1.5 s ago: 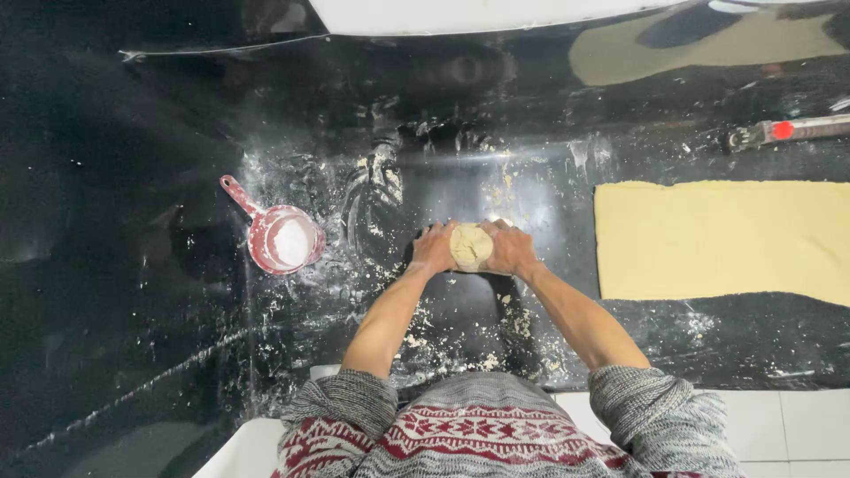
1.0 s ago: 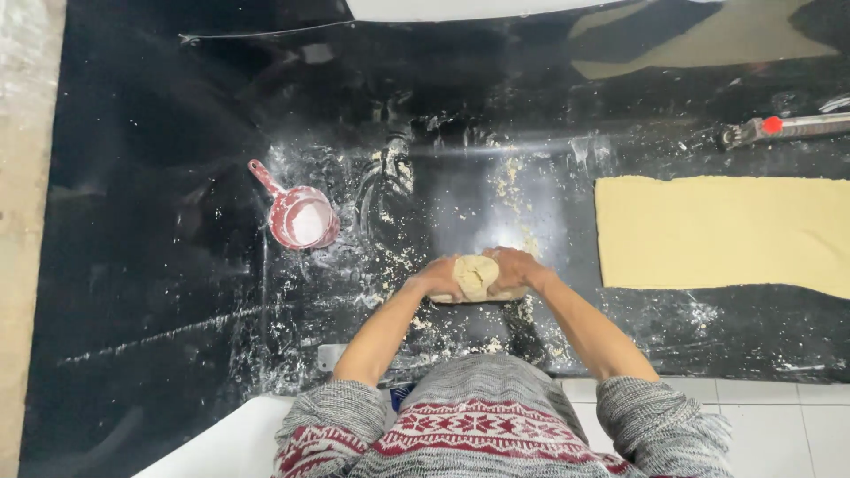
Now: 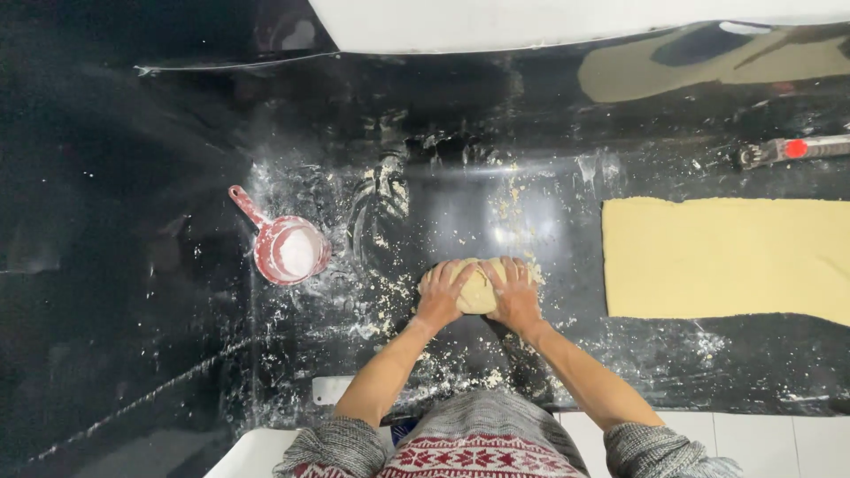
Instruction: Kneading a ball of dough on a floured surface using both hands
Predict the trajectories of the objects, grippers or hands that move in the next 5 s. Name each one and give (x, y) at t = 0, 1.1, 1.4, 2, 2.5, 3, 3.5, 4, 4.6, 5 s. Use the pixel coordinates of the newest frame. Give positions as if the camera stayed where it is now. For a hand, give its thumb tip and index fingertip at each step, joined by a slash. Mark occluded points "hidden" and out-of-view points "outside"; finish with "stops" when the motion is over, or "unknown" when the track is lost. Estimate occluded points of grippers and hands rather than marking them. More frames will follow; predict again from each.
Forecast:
pale yellow dough ball: (477, 285) (479, 288) (477, 271) (474, 276) (479, 296) (483, 264) (468, 305) (443, 295) (448, 306) (438, 304)
left hand: (463, 304)/(475, 265) (478, 337)/(474, 283) (461, 292)/(468, 251) (457, 305)/(465, 254) (461, 320)/(476, 278) (467, 286)/(467, 239) (452, 312)/(461, 266) (441, 273)/(438, 262) (465, 271)/(450, 260) (425, 297)/(419, 285)
right hand: (491, 315)/(484, 264) (488, 340)/(484, 288) (495, 303)/(479, 254) (486, 304)/(479, 255) (498, 338)/(500, 284) (494, 276)/(512, 241) (480, 346)/(472, 291) (427, 325)/(432, 266) (431, 328)/(440, 281) (430, 291)/(440, 268)

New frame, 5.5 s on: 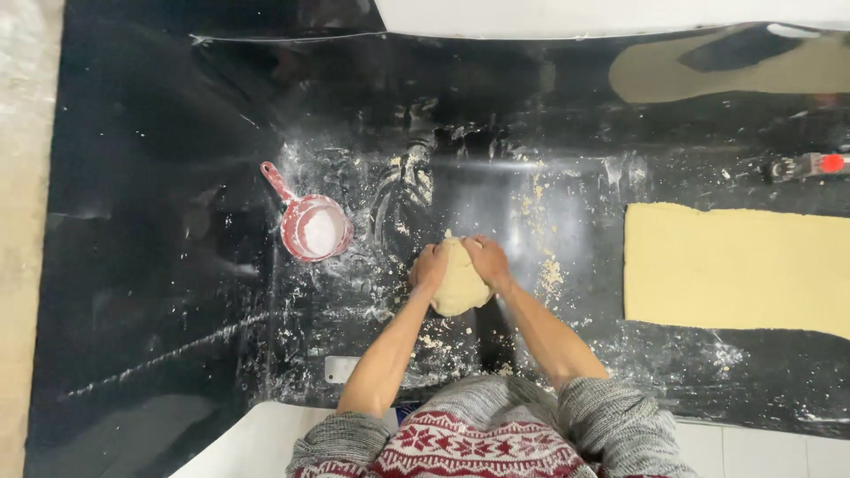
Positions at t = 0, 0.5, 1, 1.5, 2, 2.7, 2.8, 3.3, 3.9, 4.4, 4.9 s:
pale yellow dough ball: (458, 279) (499, 295) (492, 273) (476, 290) (471, 281) (488, 258) (492, 266) (478, 279) (478, 256) (495, 281) (481, 262)
left hand: (446, 248)/(444, 250) (506, 272)/(489, 258) (485, 250)/(487, 232) (482, 253)/(477, 253) (446, 257)/(456, 251) (472, 228)/(474, 222) (487, 243)/(483, 231) (467, 261)/(468, 252) (456, 219)/(452, 227) (489, 256)/(475, 258) (458, 239)/(465, 240)
right hand: (455, 240)/(462, 241) (504, 255)/(504, 260) (494, 233)/(497, 230) (470, 284)/(473, 266) (467, 257)/(485, 246) (501, 224)/(503, 220) (504, 244)/(510, 237) (486, 259)/(489, 251) (488, 209)/(489, 217) (498, 269)/(512, 259) (475, 237)/(496, 227)

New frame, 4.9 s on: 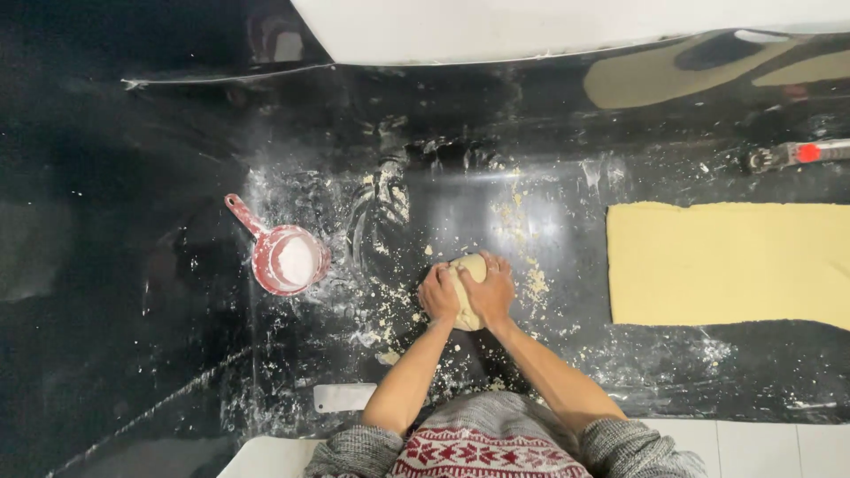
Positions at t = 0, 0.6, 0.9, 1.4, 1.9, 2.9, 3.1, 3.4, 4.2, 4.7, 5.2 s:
pale yellow dough ball: (466, 292) (471, 309) (479, 327) (471, 298) (470, 294) (470, 282) (471, 278) (465, 291) (488, 316) (489, 314) (489, 321)
left hand: (441, 269)/(448, 267) (455, 290)/(454, 279) (450, 303)/(458, 306) (438, 279)/(442, 280) (435, 264)/(443, 270) (447, 252)/(445, 250) (445, 241)/(442, 242) (445, 261)/(450, 256) (464, 309)/(466, 293) (461, 291)/(462, 284) (475, 289)/(455, 286)
right hand: (458, 270)/(479, 255) (466, 299)/(478, 272) (475, 316)/(489, 287) (464, 266)/(473, 257) (459, 268)/(470, 251) (467, 247)/(472, 243) (471, 234)/(471, 237) (474, 272)/(479, 270) (510, 297)/(503, 285) (506, 283)/(503, 277) (487, 323)/(508, 301)

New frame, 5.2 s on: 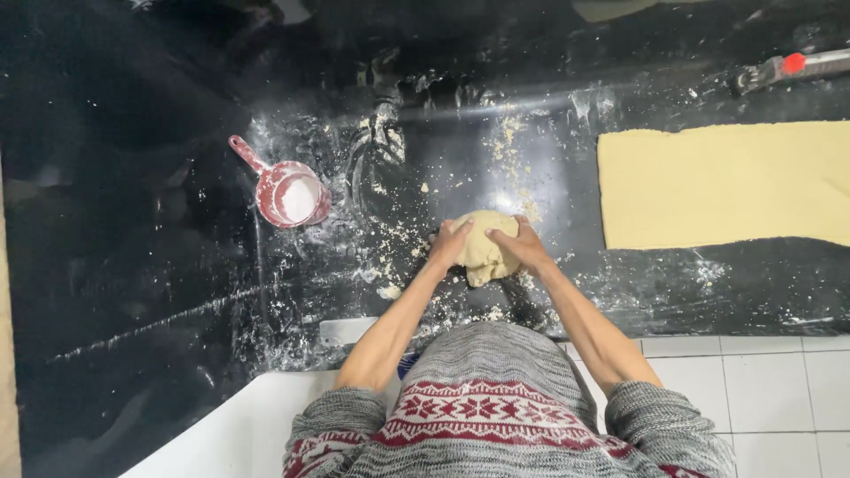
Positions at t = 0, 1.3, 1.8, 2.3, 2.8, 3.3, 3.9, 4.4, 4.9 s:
pale yellow dough ball: (486, 246) (466, 206) (467, 214) (484, 233) (473, 223) (474, 207) (468, 188) (476, 217) (475, 231)
left hand: (472, 216)/(454, 220) (445, 186)/(446, 189) (452, 190)/(448, 188) (491, 251)/(469, 212) (478, 237)/(477, 206) (485, 210)/(476, 186) (484, 163)/(461, 159) (491, 217)/(470, 197) (477, 235)/(460, 194)
right hand: (482, 238)/(504, 224) (471, 168)/(476, 174) (473, 182)/(482, 180) (493, 212)/(508, 197) (481, 196)/(485, 191) (483, 182)/(482, 178) (484, 140)/(480, 154) (496, 185)/(492, 191) (473, 227)/(489, 201)

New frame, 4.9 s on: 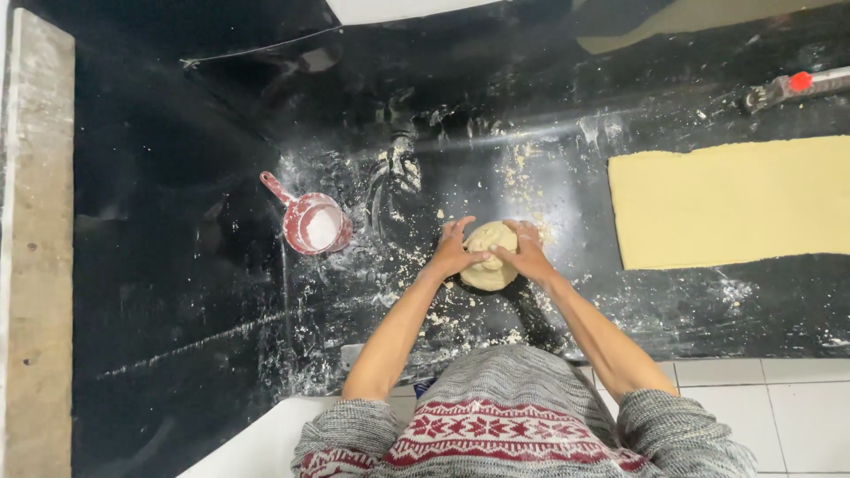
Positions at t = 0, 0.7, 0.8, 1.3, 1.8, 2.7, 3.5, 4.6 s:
pale yellow dough ball: (490, 255) (489, 237) (489, 232) (484, 219) (484, 215) (463, 254) (453, 228) (467, 232)
left hand: (492, 259)/(474, 219) (474, 219)/(473, 215) (476, 214)/(472, 211) (468, 192)/(468, 197) (460, 186)/(465, 197) (467, 237)/(445, 217) (440, 194)/(434, 198) (477, 254)/(454, 214)
right hand: (488, 251)/(503, 225) (490, 216)/(500, 210) (490, 207)/(501, 207) (490, 182)/(496, 193) (497, 174)/(496, 180) (463, 233)/(469, 218) (444, 194)/(445, 194) (463, 257)/(480, 219)

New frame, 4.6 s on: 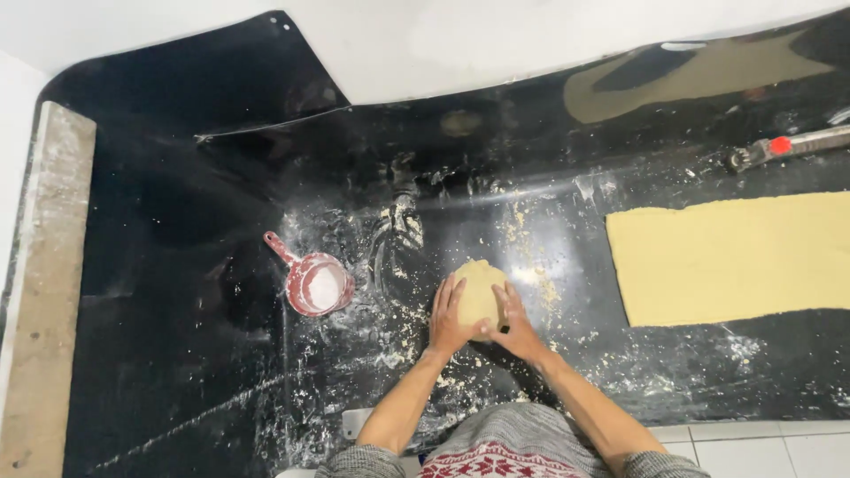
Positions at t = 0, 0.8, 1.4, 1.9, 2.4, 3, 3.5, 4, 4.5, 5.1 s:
pale yellow dough ball: (478, 299) (473, 265) (481, 300) (490, 317) (478, 287) (473, 271) (496, 294) (501, 297) (505, 281) (498, 299)
left hand: (489, 321)/(465, 280) (464, 235)/(455, 239) (467, 271)/(459, 277) (493, 362)/(462, 304) (482, 327)/(459, 270) (478, 295)/(451, 247) (499, 332)/(476, 286) (497, 326)/(465, 279) (522, 301)/(477, 269) (505, 319)/(471, 283)
right hand: (476, 326)/(491, 285) (477, 290)/(474, 235) (496, 320)/(482, 268) (471, 354)/(510, 293) (461, 293)/(485, 261) (459, 252)/(478, 239) (494, 303)/(505, 282) (493, 283)/(516, 262) (504, 249)/(505, 245) (504, 263)/(508, 267)

